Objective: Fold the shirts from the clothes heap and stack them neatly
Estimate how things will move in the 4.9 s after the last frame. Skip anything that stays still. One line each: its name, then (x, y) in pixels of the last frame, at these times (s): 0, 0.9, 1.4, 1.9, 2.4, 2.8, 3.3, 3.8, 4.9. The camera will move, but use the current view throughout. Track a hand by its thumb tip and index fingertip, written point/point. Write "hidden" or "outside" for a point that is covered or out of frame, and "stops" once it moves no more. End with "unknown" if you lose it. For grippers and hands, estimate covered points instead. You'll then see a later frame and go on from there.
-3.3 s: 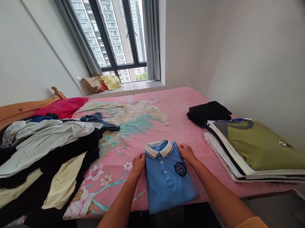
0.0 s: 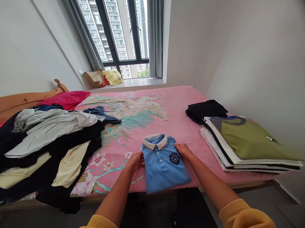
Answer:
left hand: (145, 151)/(145, 155) (146, 148)/(143, 151) (146, 151)/(144, 154) (148, 159)/(146, 163) (148, 164)/(145, 166) (148, 163)/(146, 166) (146, 165)/(144, 168) (146, 163)/(144, 168) (148, 163)/(142, 168)
right hand: (173, 144)/(174, 149) (173, 142)/(176, 144) (174, 145)/(175, 147) (176, 154)/(177, 155) (176, 157)/(178, 158) (176, 157)/(179, 159) (178, 156)/(182, 158) (180, 156)/(183, 158) unknown

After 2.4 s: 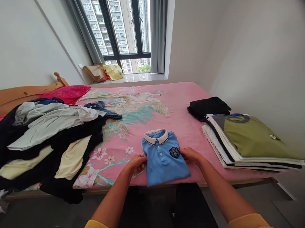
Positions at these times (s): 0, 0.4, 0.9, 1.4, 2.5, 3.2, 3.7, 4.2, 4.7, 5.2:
left hand: (149, 159)/(146, 161) (149, 158)/(146, 161) (147, 160)/(145, 163) (147, 158)/(145, 162) (149, 158)/(143, 163) (147, 155)/(144, 160) (149, 160)/(144, 164) (149, 164)/(144, 170) (153, 176)/(150, 180) (151, 180)/(147, 185)

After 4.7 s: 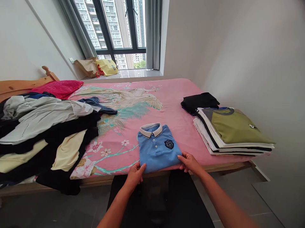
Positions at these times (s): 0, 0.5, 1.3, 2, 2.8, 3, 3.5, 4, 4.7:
blue polo shirt: (158, 149) (158, 152) (157, 155) stops
left hand: (147, 164)/(145, 169) (145, 168)/(141, 173) (141, 140)/(138, 145) (140, 135)/(137, 140) (144, 152)/(144, 146) (146, 160)/(143, 149) (138, 145)/(138, 150) (144, 152)/(139, 151) (144, 158)/(141, 149)
right hand: (177, 156)/(177, 157) (178, 159)/(180, 162) (169, 139)/(171, 144) (169, 131)/(169, 135) (171, 145)/(171, 141) (167, 151)/(168, 144) (176, 141)/(175, 140) (173, 144)/(176, 147) (180, 153)/(179, 146)

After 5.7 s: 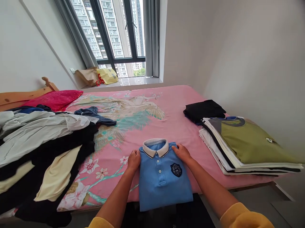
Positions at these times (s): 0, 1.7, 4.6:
left hand: (139, 150)/(139, 155) (140, 146)/(141, 151) (150, 178)/(148, 179)
right hand: (173, 146)/(174, 148) (174, 141)/(174, 147) (182, 172)/(184, 178)

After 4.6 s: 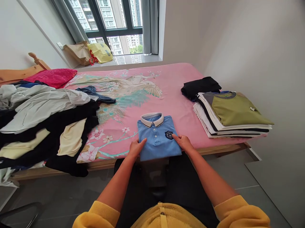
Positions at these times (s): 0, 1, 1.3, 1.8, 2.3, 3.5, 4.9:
blue polo shirt: (157, 137) (157, 138) (157, 138) (158, 138) (157, 138) (157, 140) (219, 78)
left hand: (146, 140)/(145, 141) (145, 158)/(146, 159) (146, 158)/(146, 159) (147, 159)/(147, 159) (145, 159)/(146, 161) (146, 155)/(147, 155) (202, 81)/(195, 78)
right hand: (172, 135)/(174, 141) (178, 154)/(181, 151) (178, 156)/(177, 147) (176, 158)/(174, 155) (179, 152)/(179, 154) (176, 147)/(174, 145) (263, 65)/(249, 67)

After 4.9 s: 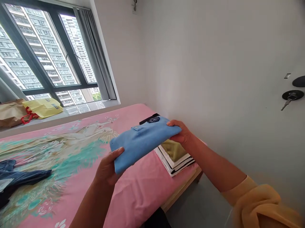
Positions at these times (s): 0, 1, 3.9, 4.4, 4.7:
blue polo shirt: (143, 139) (181, 133) hidden hidden (139, 154)
left hand: (126, 150)/(126, 142) (177, 147)/(172, 149) outside (32, 217)/(27, 224) outside
right hand: (167, 125)/(161, 125) (194, 134)/(195, 137) (105, 227)/(106, 215) (103, 227)/(104, 214) outside/(102, 221)

